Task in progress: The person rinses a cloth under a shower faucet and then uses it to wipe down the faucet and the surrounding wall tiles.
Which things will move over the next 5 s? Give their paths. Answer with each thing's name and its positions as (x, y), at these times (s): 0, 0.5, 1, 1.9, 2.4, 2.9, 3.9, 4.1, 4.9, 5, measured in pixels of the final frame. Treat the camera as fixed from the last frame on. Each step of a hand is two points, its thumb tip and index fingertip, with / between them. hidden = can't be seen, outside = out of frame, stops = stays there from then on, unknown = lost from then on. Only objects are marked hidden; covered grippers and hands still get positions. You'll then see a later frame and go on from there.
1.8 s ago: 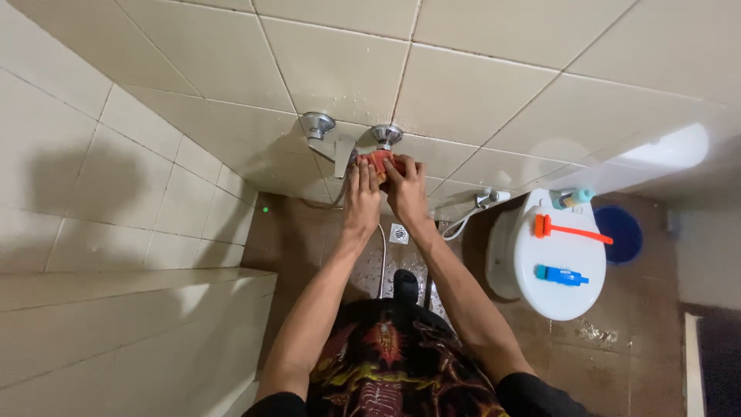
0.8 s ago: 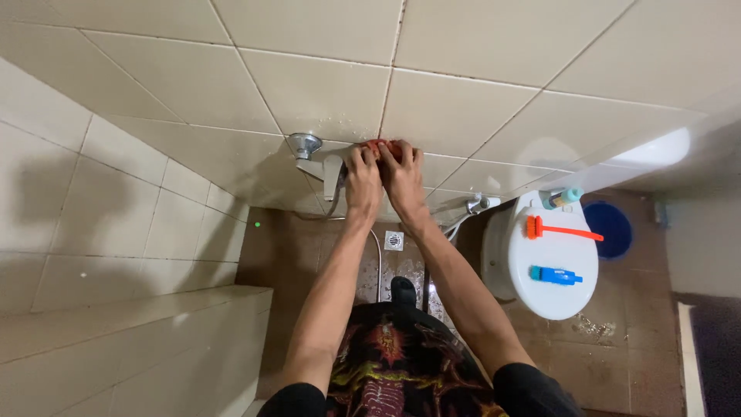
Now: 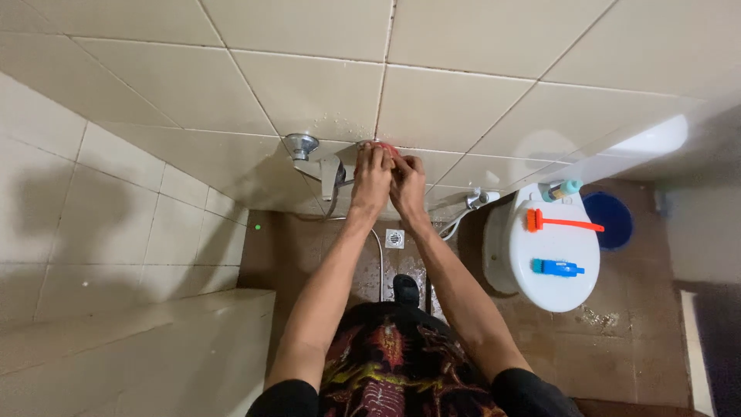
red and yellow plaid cloth: (387, 152) (388, 153) (387, 155) (388, 159) (378, 155) (380, 161) (376, 167) (375, 165) (380, 182) (384, 184)
left hand: (384, 170)/(383, 147) (383, 175)/(369, 147) (366, 177)/(373, 146) (372, 186)/(382, 155) (376, 180)/(362, 149) (372, 186)/(368, 160) (372, 191)/(362, 163) (366, 184)/(360, 161) (380, 204)/(357, 170) (383, 208)/(364, 172)
right hand: (391, 168)/(391, 152) (392, 179)/(393, 147) (395, 175)/(394, 148) (391, 179)/(394, 158) (386, 178)/(385, 151) (390, 183)/(392, 157) (387, 182)/(383, 158) (386, 178)/(381, 155) (397, 192)/(386, 171) (400, 197)/(391, 174)

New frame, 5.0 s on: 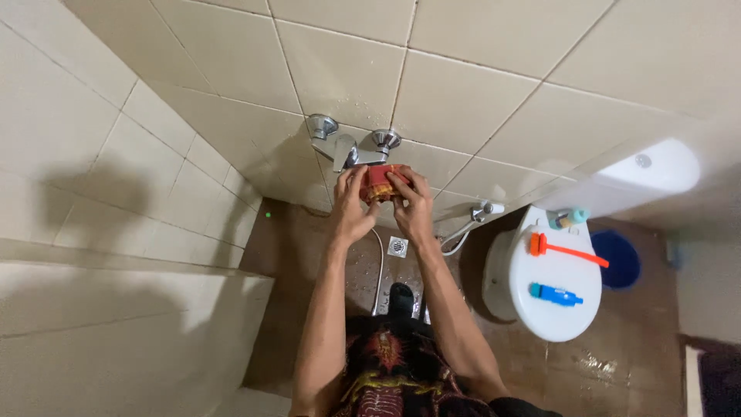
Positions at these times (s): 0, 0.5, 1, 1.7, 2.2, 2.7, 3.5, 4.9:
red and yellow plaid cloth: (381, 182) (383, 205) (377, 206) (411, 209) (432, 202) (458, 210) (459, 225) (487, 266)
left hand: (377, 205)/(364, 167) (383, 224)/(376, 191) (358, 211)/(365, 193) (397, 214)/(397, 195) (425, 223)/(410, 176) (436, 210)/(428, 186) (439, 217)/(429, 196) (459, 271)/(466, 248)
right hand: (395, 198)/(389, 173) (398, 218)/(392, 199) (389, 224)/(386, 183) (427, 219)/(423, 193) (447, 195)/(446, 182) (478, 197)/(480, 188) (471, 222)/(477, 210) (508, 268)/(509, 252)

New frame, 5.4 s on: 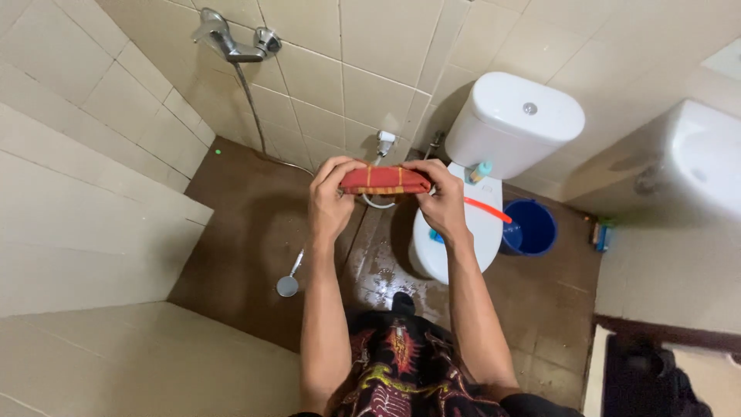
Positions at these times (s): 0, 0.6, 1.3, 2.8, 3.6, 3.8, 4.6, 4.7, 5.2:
red and yellow plaid cloth: (384, 182) (433, 213) (454, 222) (537, 217) (547, 220) (551, 215) (525, 181) (532, 181) (530, 177)
left hand: (348, 189)/(359, 164) (403, 208)/(405, 196) (408, 232)/(433, 216) (501, 229)/(511, 209) (514, 238)/(520, 215) (522, 234)/(525, 212) (508, 219)/(507, 191) (515, 215)/(514, 193) (517, 197)/(512, 191)
right hand: (416, 187)/(407, 164) (448, 214)/(449, 196) (482, 221)/(481, 210) (560, 212)/(559, 198) (572, 207)/(562, 194) (577, 198)/(565, 189) (560, 170)/(542, 163) (569, 169)/(550, 163) (552, 164)/(551, 157)

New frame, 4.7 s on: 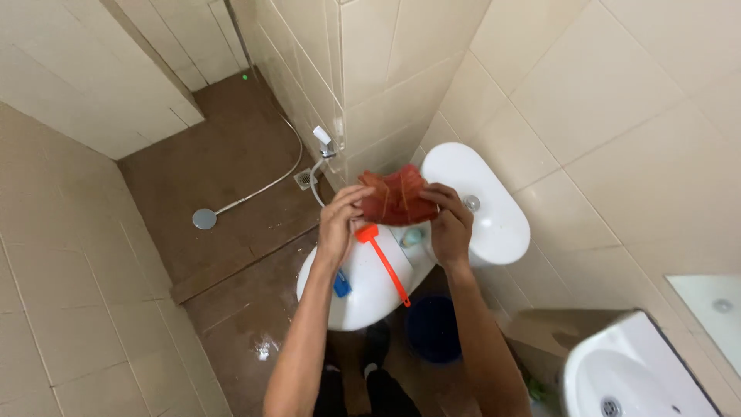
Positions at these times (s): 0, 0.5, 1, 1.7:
red and yellow plaid cloth: (397, 197) (401, 194) (406, 189) (431, 177)
left hand: (357, 213)/(371, 192) (376, 203)/(376, 193) (388, 208)/(382, 183) (413, 200)/(414, 175)
right hand: (438, 217)/(424, 195) (428, 200)/(431, 193) (432, 199)/(429, 184) (457, 182)/(458, 177)

